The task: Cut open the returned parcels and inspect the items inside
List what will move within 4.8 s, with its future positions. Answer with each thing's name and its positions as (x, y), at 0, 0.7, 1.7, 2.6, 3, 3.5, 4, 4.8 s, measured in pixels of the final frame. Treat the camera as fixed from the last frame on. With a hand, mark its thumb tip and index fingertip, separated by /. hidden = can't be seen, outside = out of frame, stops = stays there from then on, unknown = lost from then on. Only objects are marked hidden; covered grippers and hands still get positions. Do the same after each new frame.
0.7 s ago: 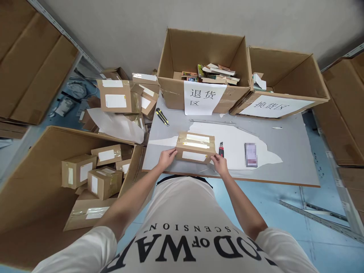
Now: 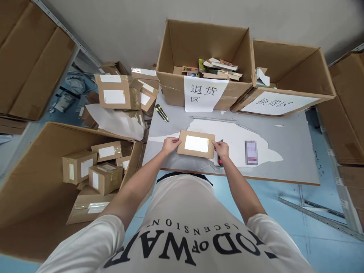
red and black utility knife: (221, 158) (221, 158) (221, 158) (226, 152) (220, 144) (181, 149) (186, 148) (219, 156)
left hand: (181, 142)/(180, 140) (180, 159)/(179, 151) (181, 145)/(180, 141) (191, 167)/(195, 155) (191, 170)/(195, 153) stops
right hand: (212, 141)/(213, 148) (208, 163)/(211, 153) (215, 144)/(214, 147) (219, 157)/(222, 155) (219, 146)/(216, 136) (197, 149)/(188, 143) (197, 147)/(188, 142) (214, 148)/(204, 145)

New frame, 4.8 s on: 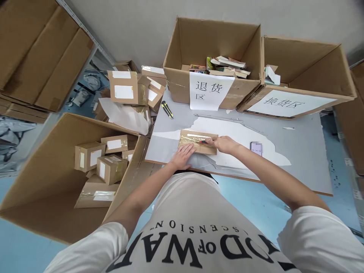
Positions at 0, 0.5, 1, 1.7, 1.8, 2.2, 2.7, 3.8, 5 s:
red and black utility knife: (210, 141) (229, 146) (234, 152) (228, 153) (229, 152) (226, 151) (229, 158) (224, 160) (214, 120)
left hand: (190, 166)/(196, 149) (192, 165)/(196, 148) (198, 159)/(198, 146) (198, 154)/(196, 132) (198, 154)/(196, 132) (198, 153)/(196, 132) (198, 153)/(196, 132) (184, 131)/(184, 126) (190, 154)/(189, 152)
right hand: (216, 145)/(205, 141) (243, 149)/(226, 144) (238, 158)/(236, 150) (230, 156)/(228, 149) (230, 155)/(230, 148) (228, 155)/(227, 148) (231, 162)/(228, 154) (224, 160)/(223, 158) (212, 121)/(213, 121)

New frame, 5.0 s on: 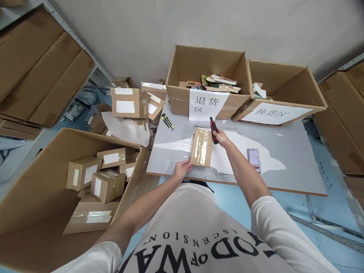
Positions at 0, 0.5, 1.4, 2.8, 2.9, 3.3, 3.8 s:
red and black utility knife: (214, 130) (216, 132) (217, 164) (228, 155) stops
left hand: (193, 163)/(192, 161) (192, 162)/(190, 159) (196, 130)/(197, 130) (200, 155)/(196, 135) stops
right hand: (212, 131)/(212, 130) (214, 135)/(215, 135) (217, 165)/(216, 165) (228, 159)/(230, 152) stops

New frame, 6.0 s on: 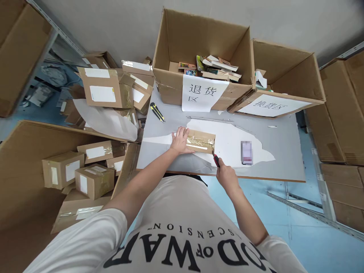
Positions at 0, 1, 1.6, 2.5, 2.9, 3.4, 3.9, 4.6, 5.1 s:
red and black utility knife: (217, 161) (222, 154) (224, 162) stops
left hand: (195, 152)/(189, 129) (195, 163)/(195, 145) (195, 166)/(194, 146) (192, 168)/(193, 147) (187, 158)/(191, 144) (176, 148)/(184, 131) (179, 147)/(184, 130) (193, 154)/(191, 151) (188, 152)/(186, 140)
right hand: (221, 168)/(219, 160) (219, 162)/(222, 154) (206, 143)/(207, 130) (206, 126)/(206, 127) (208, 127)/(206, 123) (198, 154)/(198, 143) (204, 155)/(199, 150) (197, 161)/(197, 150) (201, 154)/(209, 144)

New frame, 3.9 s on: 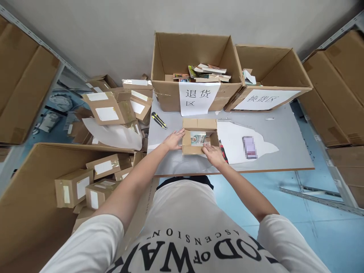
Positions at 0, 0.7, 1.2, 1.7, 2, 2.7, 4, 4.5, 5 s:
small green and white book: (198, 139) (198, 139) (198, 139) (198, 139) (195, 138) (193, 141) (209, 148) (208, 142) (206, 146)
left hand: (183, 148)/(186, 132) (198, 152)/(195, 151) (192, 152)/(189, 141) (193, 153)/(183, 135) (193, 153)/(182, 135) (193, 151)/(182, 135) (203, 154)/(205, 151) (214, 164)/(207, 146) (202, 155)/(202, 145)
right hand: (208, 152)/(202, 149) (202, 160)/(201, 149) (205, 152)/(211, 141) (207, 154)/(221, 142) (206, 145)/(204, 137) (203, 143)/(202, 141) (220, 156)/(213, 148) (210, 161)/(211, 148) (215, 157)/(210, 146)

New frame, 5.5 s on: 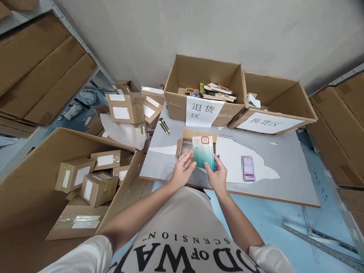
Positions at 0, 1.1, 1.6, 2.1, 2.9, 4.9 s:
small taped cardboard parcel: (197, 145) (197, 145) (197, 145) (199, 147) (199, 150) (93, 98)
small green and white book: (204, 152) (211, 128) (230, 88) hidden hidden hidden
left hand: (197, 163)/(193, 151) (189, 143)/(190, 138) (180, 154)/(174, 147) (185, 159)/(183, 151) (186, 158)/(184, 148) unknown
right hand: (206, 162)/(210, 152) (220, 140)/(219, 137) (236, 91)/(237, 90) (212, 121)/(210, 116) (199, 153)/(196, 153) (105, 151)/(111, 147)

